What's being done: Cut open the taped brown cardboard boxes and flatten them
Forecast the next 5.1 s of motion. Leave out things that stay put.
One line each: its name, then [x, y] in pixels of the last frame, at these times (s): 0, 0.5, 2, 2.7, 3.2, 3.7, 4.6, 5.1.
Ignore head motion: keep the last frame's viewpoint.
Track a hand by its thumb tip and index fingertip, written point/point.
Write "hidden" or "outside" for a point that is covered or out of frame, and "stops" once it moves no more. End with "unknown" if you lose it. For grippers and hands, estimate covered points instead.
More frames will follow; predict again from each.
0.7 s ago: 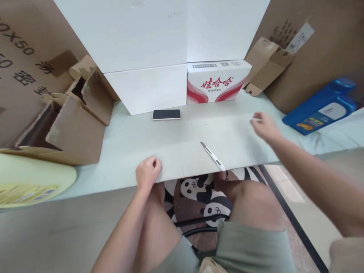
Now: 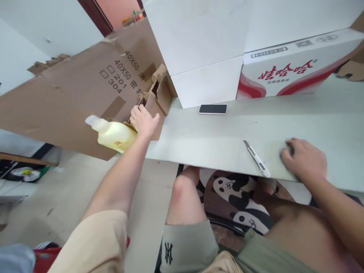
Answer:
small taped brown cardboard box: [152, 115] [187, 129] [218, 145] [215, 144] [216, 148] [216, 143] [212, 137] [197, 129]
white utility knife: [258, 159] [258, 159] hidden hidden hidden hidden hidden [252, 145]
left hand: [158, 117]/[148, 110] [174, 134]/[175, 135] [202, 129]/[198, 120] [193, 135]/[193, 136] [212, 154]/[212, 145] [197, 160]/[196, 142] [196, 136]/[202, 135] [191, 136]/[201, 133]
right hand: [284, 148]/[283, 143] [282, 148]/[282, 144] [252, 143]/[256, 126] [260, 135]/[256, 127] [252, 148]/[240, 148] [277, 131]/[266, 123] [261, 136]/[265, 124] [254, 144]/[251, 146]

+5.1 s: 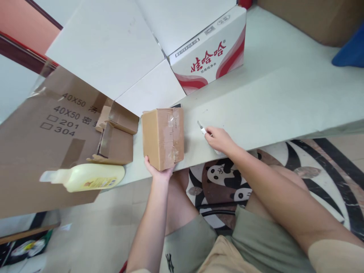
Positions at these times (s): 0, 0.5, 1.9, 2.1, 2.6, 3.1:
small taped brown cardboard box: [163, 138] [170, 135] [152, 133] [142, 134] [175, 132] [175, 129]
white utility knife: [207, 135] [200, 130] [183, 163] [200, 139] [210, 136] [220, 134]
left hand: [148, 153]/[160, 144] [154, 151]/[165, 142] [143, 154]/[152, 143] [131, 154]/[142, 142] [149, 147]/[155, 142] [171, 148]/[157, 141]
right hand: [205, 135]/[204, 138] [198, 127]/[194, 138] [180, 161]/[184, 171] [196, 141]/[196, 142] [199, 135]/[199, 126] [199, 140]/[201, 130]

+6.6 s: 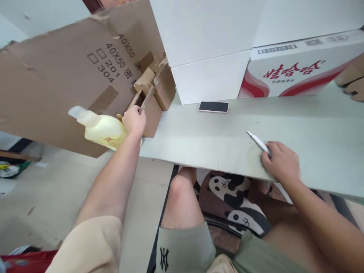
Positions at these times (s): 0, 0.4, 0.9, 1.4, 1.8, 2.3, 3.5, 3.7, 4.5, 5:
small taped brown cardboard box: [146, 112] [207, 143] [248, 166] [246, 164] [240, 175] [245, 162] [238, 160] [227, 138] [210, 129] [212, 143]
white utility knife: [260, 144] [294, 137] [289, 137] [303, 131] [259, 144] [319, 132] [351, 134] [307, 136] [280, 133] [269, 130]
left hand: [147, 106]/[141, 112] [189, 156]/[193, 158] [244, 182]/[249, 189] [243, 179]/[258, 184] [250, 196]/[264, 206] [231, 162]/[236, 164] [237, 175]/[243, 140] unknown
right hand: [264, 151]/[262, 146] [283, 143]/[281, 143] [292, 152]/[295, 142] [307, 143]/[319, 152] [286, 157]/[284, 154] [325, 154]/[333, 160] [329, 127]/[308, 140] [292, 133]/[283, 138] [269, 133]/[255, 125] [269, 132]/[261, 122]

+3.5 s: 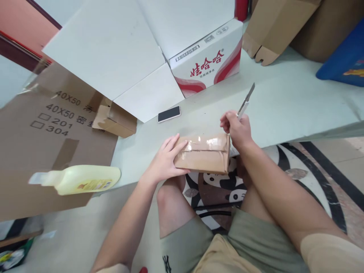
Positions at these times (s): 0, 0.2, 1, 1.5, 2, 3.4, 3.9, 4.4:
small taped brown cardboard box: [202, 153] [189, 138] [173, 133] [177, 143] [177, 141] [167, 130] [175, 128] [184, 126]
white utility knife: [243, 108] [231, 115] [208, 122] [199, 123] [203, 125] [195, 138] [207, 129] hidden
right hand: [224, 110]/[221, 123] [217, 118]/[215, 125] [197, 129]/[192, 124] [195, 128]/[192, 121] [204, 131]/[198, 122] [198, 141]/[189, 138] [207, 134]/[204, 127] [199, 132]/[196, 118]

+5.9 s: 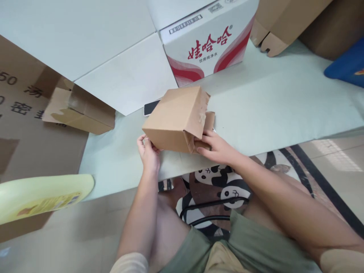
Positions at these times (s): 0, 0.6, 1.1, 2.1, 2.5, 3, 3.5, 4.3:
small taped brown cardboard box: [177, 120] [187, 120] [185, 120] [184, 123] stops
left hand: [149, 135]/[145, 138] [167, 139]/[163, 134] [169, 143]/[167, 137] stops
right hand: [198, 148]/[191, 142] [204, 149]/[195, 136] [197, 153]/[196, 147] [199, 156]/[197, 153] stops

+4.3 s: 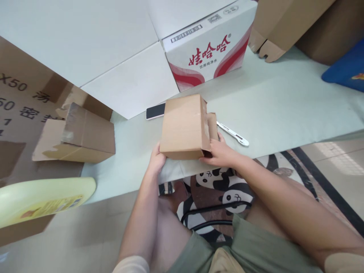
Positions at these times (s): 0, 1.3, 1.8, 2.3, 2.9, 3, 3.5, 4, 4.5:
small taped brown cardboard box: [185, 127] [186, 126] [186, 127] [186, 126] [186, 127] [186, 127] [186, 125] [183, 121] [180, 122]
left hand: [171, 147]/[171, 138] [171, 147]/[170, 138] [170, 147]/[171, 139] [170, 147]/[170, 138] [170, 147]/[171, 138] [170, 147]/[171, 138] [170, 147]/[171, 140] [165, 140]/[164, 137] [161, 138]/[159, 136]
right hand: [201, 159]/[199, 155] [201, 159]/[197, 153] [201, 158]/[197, 152] [201, 159]/[196, 152] [201, 159]/[196, 150] [201, 159]/[196, 150] [200, 157]/[197, 148] [204, 139]/[202, 134] [205, 137]/[201, 133]

